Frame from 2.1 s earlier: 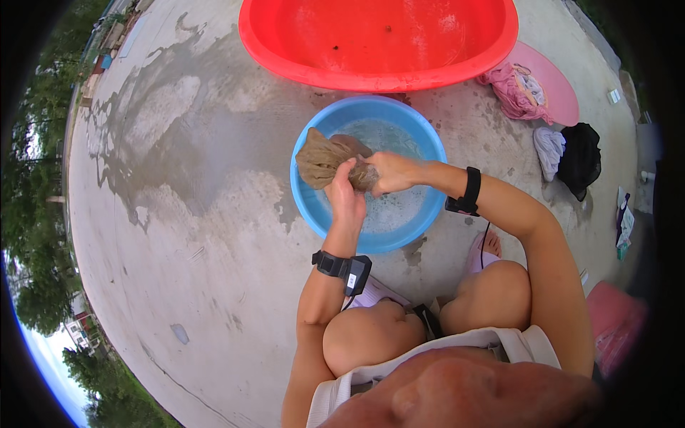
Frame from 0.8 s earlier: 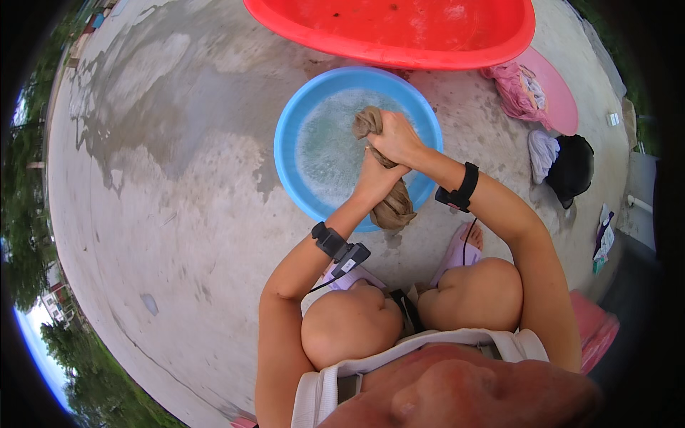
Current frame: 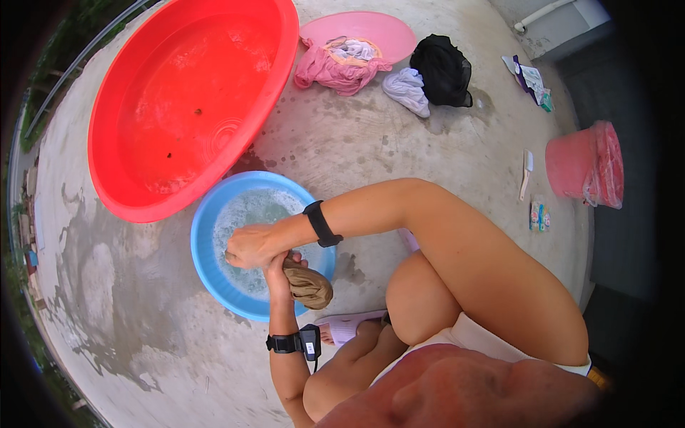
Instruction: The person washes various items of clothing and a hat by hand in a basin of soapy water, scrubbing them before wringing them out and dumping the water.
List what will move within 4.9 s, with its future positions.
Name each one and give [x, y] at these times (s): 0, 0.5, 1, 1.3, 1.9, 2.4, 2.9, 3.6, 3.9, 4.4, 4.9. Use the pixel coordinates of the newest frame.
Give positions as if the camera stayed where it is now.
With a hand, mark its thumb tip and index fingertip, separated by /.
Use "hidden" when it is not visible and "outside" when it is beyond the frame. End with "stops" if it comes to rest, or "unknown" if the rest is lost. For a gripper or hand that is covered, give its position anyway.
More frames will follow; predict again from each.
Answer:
brown cloth garment: [300, 281] [277, 255] [452, 62] [449, 53] [461, 55] stops
pink sun hat with neck flap: [351, 51] [351, 51] [351, 51] [351, 51] [351, 51] [393, 14] [283, 196] [300, 242] [315, 232] [277, 245] [206, 251]
left hand: [281, 246]/[286, 244] [248, 252]/[256, 232] [248, 215]/[245, 196] [245, 189]/[245, 186] [287, 177]/[284, 177] [262, 229]/[246, 213] [235, 237]/[225, 217] [284, 252]/[242, 235] [288, 239]/[264, 225] [233, 245]/[230, 237] [197, 270]/[184, 255]
right hand: [230, 261]/[247, 254] [256, 268]/[216, 214] [441, 49]/[426, 1] [436, 46]/[434, 15] [379, 79]/[363, 54] outside [223, 122]/[205, 137] [273, 217]/[244, 226] [282, 211]/[267, 211] [236, 232]/[235, 216] [215, 229]/[198, 234]

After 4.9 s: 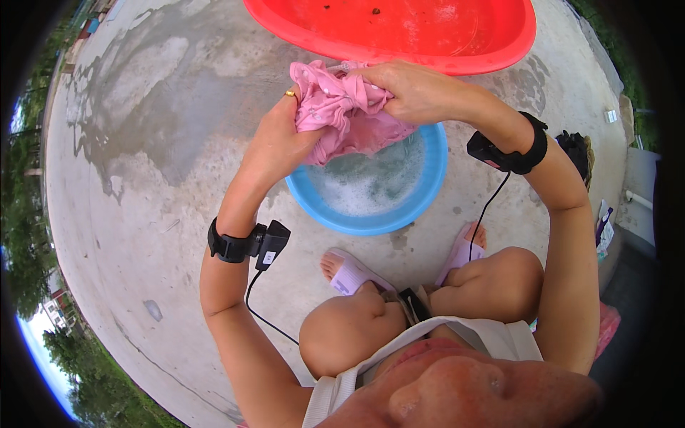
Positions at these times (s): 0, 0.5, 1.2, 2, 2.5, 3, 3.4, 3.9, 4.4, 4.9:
pink sun hat with neck flap: [348, 112] [363, 148] [366, 140] [367, 156] [363, 157] [377, 158] [382, 132] [370, 161] [382, 160] [380, 152]
left hand: [330, 120]/[318, 97] [367, 200]/[358, 162] [361, 164]/[352, 152] [331, 138]/[351, 138] [344, 140]/[361, 137] [371, 182]/[358, 165] [366, 189]/[357, 176] [334, 149]/[341, 145] [344, 143]/[354, 144] [362, 190]/[355, 170]
right hand: [384, 105]/[359, 94] [389, 181]/[359, 158] [388, 156]/[381, 141] [342, 145]/[347, 150] [353, 137]/[358, 134] [382, 178]/[373, 156] [391, 148]/[384, 138] [370, 156]/[362, 140] [365, 151]/[370, 148] [388, 186]/[369, 161]

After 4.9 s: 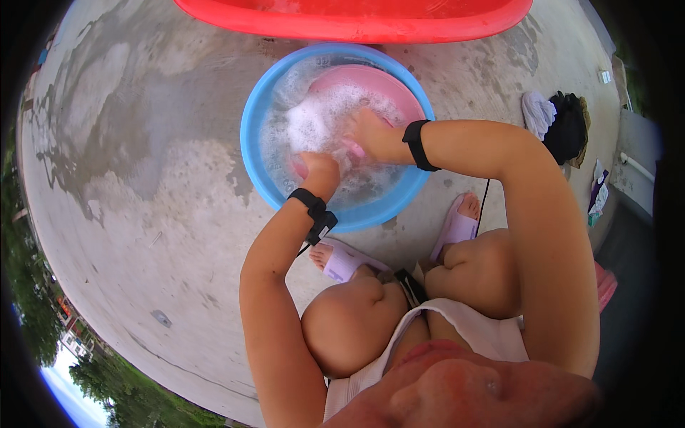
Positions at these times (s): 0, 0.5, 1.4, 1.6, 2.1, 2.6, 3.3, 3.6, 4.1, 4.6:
pink sun hat with neck flap: [355, 126] [359, 128] [355, 125] [354, 123] [353, 161] [345, 150] [343, 127] [356, 145] [337, 156] [327, 153]
left hand: [341, 172]/[331, 149] [329, 143]/[324, 135] [350, 176]/[339, 159] [333, 161]/[337, 151] [309, 168]/[307, 148] [336, 167]/[326, 137] [320, 149]/[306, 137] [306, 135]/[335, 131] [293, 136]/[308, 123] [253, 157]/[253, 121]
right hand: [370, 163]/[345, 137] [350, 124]/[343, 122] [359, 104]/[345, 112] [363, 108]/[350, 114] [386, 131]/[371, 119] [374, 169]/[342, 138] [354, 127]/[328, 115] [328, 182]/[319, 178] [312, 144]/[307, 131] [316, 113]/[300, 112]

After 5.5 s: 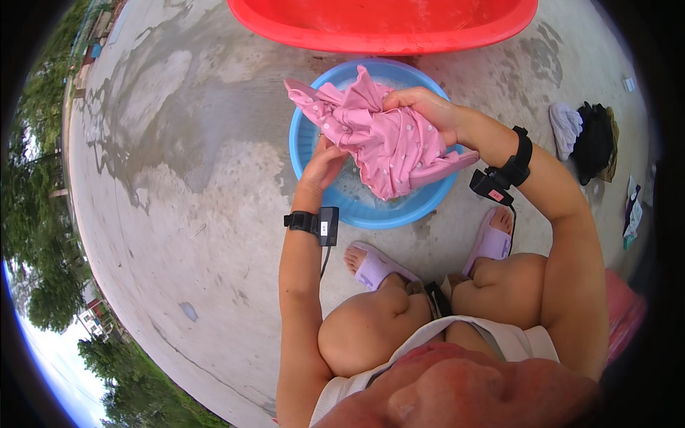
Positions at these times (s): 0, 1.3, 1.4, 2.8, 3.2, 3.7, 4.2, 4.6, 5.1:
pink sun hat with neck flap: [380, 137] [385, 154] [381, 152] [383, 171] [388, 166] [388, 181] [388, 185] [393, 157] [385, 137]
left hand: [344, 146]/[343, 119] [343, 140]/[336, 128] [330, 144]/[323, 131] [368, 163]/[333, 134] [348, 130]/[331, 134] [339, 137]/[327, 127] [372, 166]/[346, 151] [355, 126]/[355, 133] [327, 114]/[364, 109]
right hand: [384, 99]/[372, 112] [389, 136]/[391, 134] [374, 140]/[376, 138] [414, 151]/[413, 145] [401, 123]/[393, 118] [411, 151]/[396, 118] [417, 139]/[412, 134] [391, 107]/[380, 96] [346, 168]/[346, 153]

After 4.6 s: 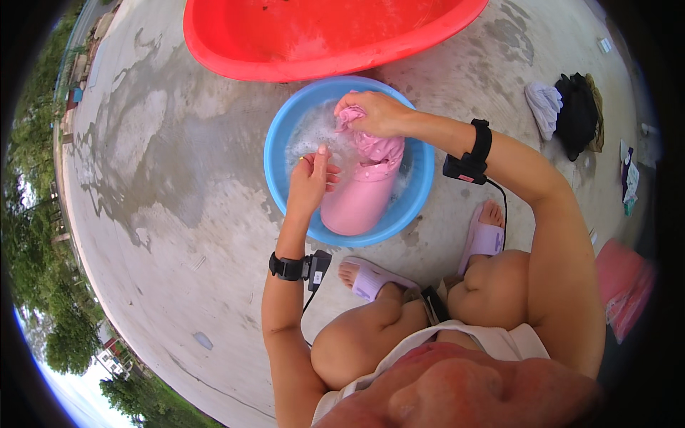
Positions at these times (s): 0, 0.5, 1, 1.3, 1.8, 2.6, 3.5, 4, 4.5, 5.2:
pink sun hat with neck flap: [364, 173] [345, 158] [331, 166] [332, 183] [322, 203] [307, 189] [560, 29] [562, 63] stops
pale lavender cloth garment: [543, 106] [543, 106] [543, 106] [543, 106] [543, 106] [543, 106] [543, 106] [543, 106] [544, 98] [334, 138]
left hand: [321, 151]/[325, 155] [288, 147]/[326, 132] [330, 162]/[330, 156] [365, 213]/[366, 198] [357, 220]/[352, 204] [335, 211]/[336, 203] [544, 45]/[526, 37] [442, 67]/[430, 60] [424, 76]/[414, 69] [261, 160]/[278, 144]
right hand: [353, 124]/[341, 114] [309, 202]/[307, 187] [334, 143]/[346, 155] [357, 122]/[364, 133] [328, 157]/[336, 169] [322, 128]/[331, 141] unknown

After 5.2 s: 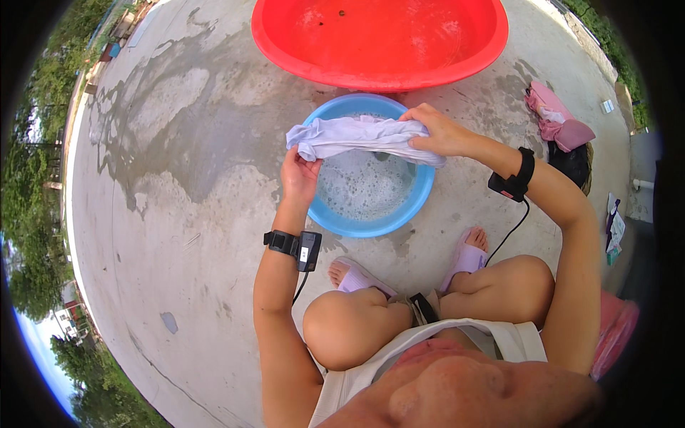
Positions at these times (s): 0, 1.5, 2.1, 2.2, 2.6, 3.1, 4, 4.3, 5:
pale lavender cloth garment: [364, 139] [360, 151] [341, 148] [342, 145] [356, 152] [378, 158] [364, 154] [364, 164] [349, 156]
left hand: [299, 143]/[315, 136] [350, 161]/[339, 155] [333, 145]/[351, 143] [339, 147]/[356, 143] [331, 151]/[341, 152] [348, 138]/[355, 142] [335, 152]/[340, 147] [343, 165]/[333, 162] [333, 147]/[358, 147]
right hand: [419, 143]/[405, 120] [382, 168]/[379, 156] [328, 179]/[336, 170] [337, 164]/[345, 164] [362, 150]/[358, 132] [377, 161]/[372, 148] [367, 129]/[370, 127] [375, 166]/[371, 155] [325, 169]/[330, 165]

